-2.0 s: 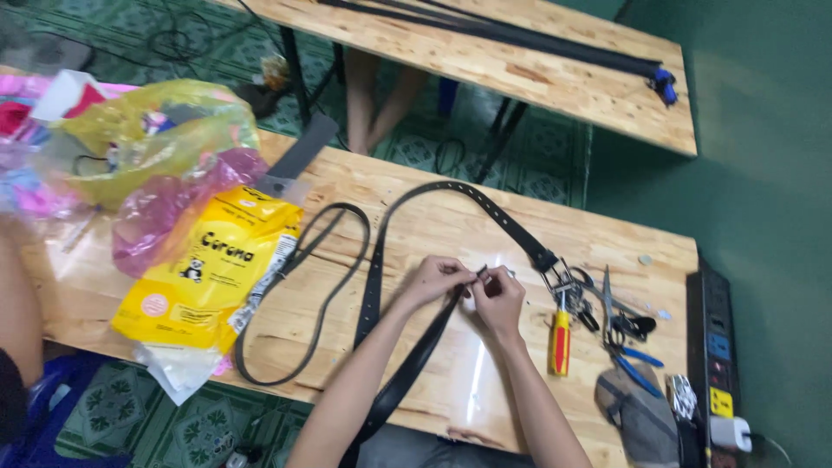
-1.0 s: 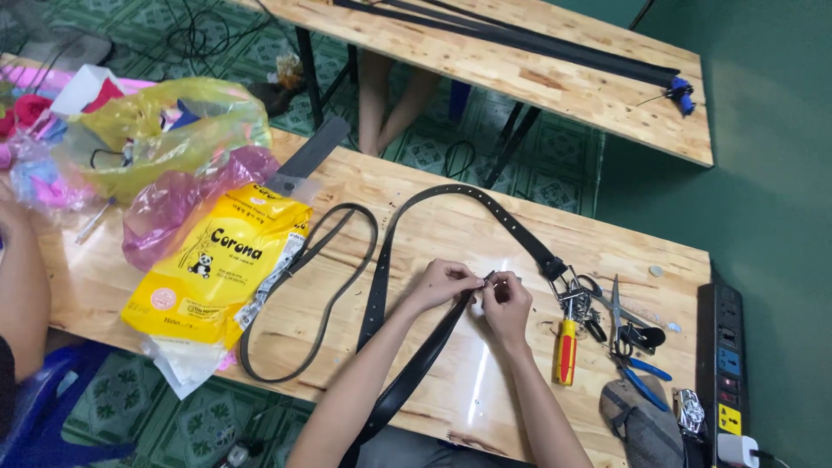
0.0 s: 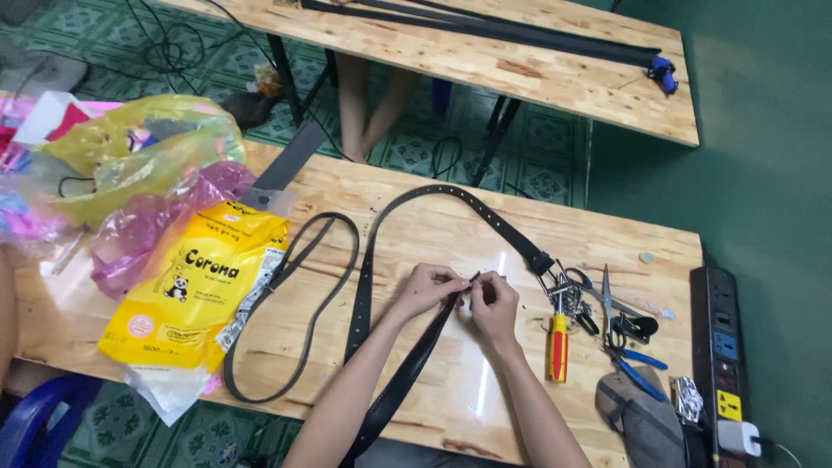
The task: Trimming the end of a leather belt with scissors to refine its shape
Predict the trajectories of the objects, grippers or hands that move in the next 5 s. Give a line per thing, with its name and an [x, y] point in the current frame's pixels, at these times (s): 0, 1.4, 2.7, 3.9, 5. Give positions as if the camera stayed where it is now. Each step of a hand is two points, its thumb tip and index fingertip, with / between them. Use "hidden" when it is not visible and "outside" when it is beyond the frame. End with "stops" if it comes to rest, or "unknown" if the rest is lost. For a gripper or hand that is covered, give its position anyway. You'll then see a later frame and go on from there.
left hand: [469, 286]/[468, 286] [469, 282]/[471, 287] [460, 284]/[456, 262] [450, 263]/[449, 270] [441, 265]/[442, 248]

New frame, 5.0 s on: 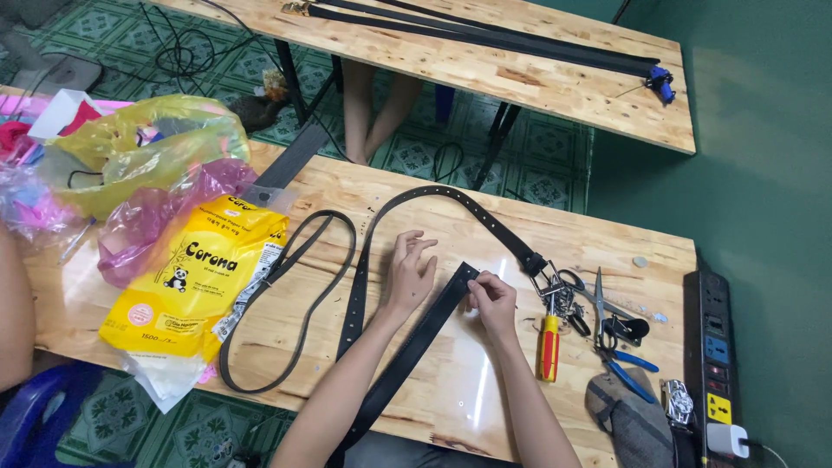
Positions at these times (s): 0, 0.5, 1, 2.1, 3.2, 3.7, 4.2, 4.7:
black leather belt with buckle: [419, 338] [410, 349] [416, 345] [413, 344] [411, 349] [411, 347] [407, 338] [400, 352]
left hand: [433, 260]/[435, 243] [466, 284]/[455, 287] [456, 280]/[453, 285] [455, 277]/[453, 284] [456, 276]/[455, 283] [458, 279]/[449, 289] [460, 264]/[459, 273] [435, 256]/[436, 268]
right hand: [468, 281]/[467, 288] [470, 278]/[470, 285] [465, 279]/[463, 289] [463, 281]/[460, 289] [465, 279]/[462, 288] [470, 279]/[467, 286] [492, 251]/[486, 250] [475, 324]/[466, 311]

